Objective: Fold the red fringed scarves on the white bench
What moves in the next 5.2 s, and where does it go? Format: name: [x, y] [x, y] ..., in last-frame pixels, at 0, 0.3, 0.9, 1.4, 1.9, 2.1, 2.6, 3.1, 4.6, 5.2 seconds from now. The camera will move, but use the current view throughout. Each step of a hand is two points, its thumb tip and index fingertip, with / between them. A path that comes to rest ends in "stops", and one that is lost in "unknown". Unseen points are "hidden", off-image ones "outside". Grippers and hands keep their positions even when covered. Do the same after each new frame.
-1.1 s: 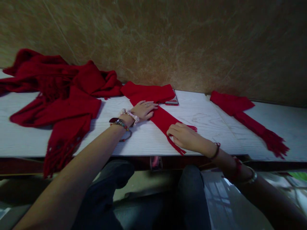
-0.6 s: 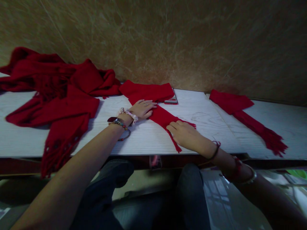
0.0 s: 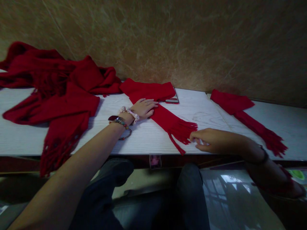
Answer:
left hand: [153, 111]/[157, 108] [152, 111]/[156, 107] [159, 116]/[165, 112] [162, 120]/[167, 114] [162, 119]/[167, 114] [162, 119]/[167, 113] [162, 119]/[167, 113] [161, 119]/[166, 114] [163, 122]/[167, 114] [163, 122]/[167, 115]
right hand: [195, 144]/[191, 143] [175, 135]/[172, 135] [176, 130]/[172, 131] [206, 129]/[200, 133] [200, 140]/[195, 144] [204, 131]/[198, 136] [201, 145]/[196, 150] [184, 131]/[182, 134] [178, 137]/[173, 121] [178, 137]/[180, 119]

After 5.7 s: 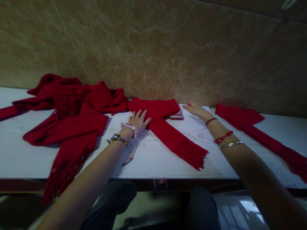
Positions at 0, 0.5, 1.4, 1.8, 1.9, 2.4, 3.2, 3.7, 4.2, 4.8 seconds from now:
red fringed scarf: [157, 119] [155, 119] [213, 128] [269, 117] [262, 116] [244, 123] [249, 119] stops
left hand: [150, 118]/[145, 111] [142, 114]/[137, 110] [180, 100]/[178, 100] [233, 98]/[230, 99] [236, 98]/[233, 99] [217, 100]/[215, 101] [235, 117]/[247, 115] [226, 115]/[232, 112] [226, 115]/[231, 112] [225, 117]/[231, 111]
right hand: [183, 106]/[184, 107] [170, 106]/[169, 104] unknown

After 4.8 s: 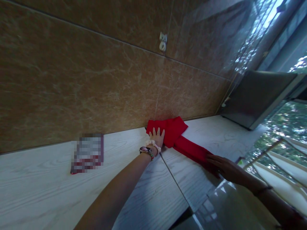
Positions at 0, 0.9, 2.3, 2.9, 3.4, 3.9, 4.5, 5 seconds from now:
red fringed scarf: [175, 137] [176, 136] [173, 135] [171, 141] [169, 139] [169, 141] [167, 131] [166, 134]
left hand: [159, 139]/[164, 130] [169, 148]/[171, 132] [155, 130]/[153, 127] [148, 131]/[147, 127] [149, 128]/[148, 123] [149, 129]/[148, 129] [153, 139]/[155, 128] [147, 137]/[155, 131]
right hand: [219, 166]/[206, 160] [181, 120]/[180, 119] [178, 135]/[181, 131] [178, 135]/[181, 132] [182, 120]/[181, 122] [180, 122]/[181, 121] [170, 145]/[168, 136] [172, 148]/[164, 142]

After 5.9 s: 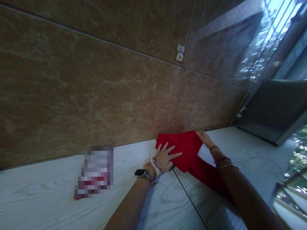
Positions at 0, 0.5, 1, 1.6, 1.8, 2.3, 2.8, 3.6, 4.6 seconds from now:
red fringed scarf: [190, 157] [191, 171] stops
red fringed scarf: hidden hidden hidden hidden hidden hidden [23, 182] [86, 220] [85, 214]
left hand: [170, 164]/[181, 154] [166, 166]/[175, 150] outside/[104, 216] outside unknown
right hand: [196, 134]/[195, 136] [185, 141]/[184, 135] [131, 183]/[130, 169] outside outside outside [83, 138]/[94, 128] [121, 175]/[122, 155] [102, 206]/[93, 190]

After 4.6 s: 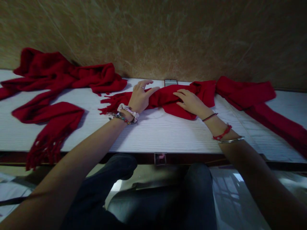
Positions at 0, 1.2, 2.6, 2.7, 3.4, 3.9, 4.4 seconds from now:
left hand: [150, 93]/[158, 90] [153, 94]/[156, 92] [149, 92]/[156, 86] [143, 90]/[152, 83] [146, 98]/[154, 96] [145, 91]/[142, 83] [142, 89]/[144, 81]
right hand: [177, 102]/[172, 94] [178, 91]/[178, 97] [182, 87]/[184, 90] [192, 81]/[194, 84] [190, 89]/[193, 85] [195, 89]/[192, 89] [191, 92]/[190, 86]

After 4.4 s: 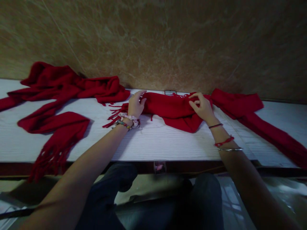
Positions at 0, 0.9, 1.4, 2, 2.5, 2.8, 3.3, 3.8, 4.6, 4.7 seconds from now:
red fringed scarf: [172, 110] [171, 113] [168, 109] [171, 113] [174, 110] [176, 112] [169, 115] [167, 119] [171, 115] [170, 116]
left hand: [145, 99]/[147, 92] [152, 102]/[162, 97] [161, 106]/[156, 90] [159, 106]/[158, 88] [165, 115]/[167, 105] [162, 107]/[161, 106] [151, 95]/[150, 100] [160, 105]/[159, 107] stops
right hand: [190, 103]/[189, 98] [167, 109]/[161, 100] [168, 97]/[169, 99] [168, 109]/[165, 104] [180, 99]/[181, 98] [185, 100]/[183, 90] [180, 98]/[179, 100] [168, 114]/[165, 111] [185, 92]/[183, 95] [183, 94]/[182, 94]

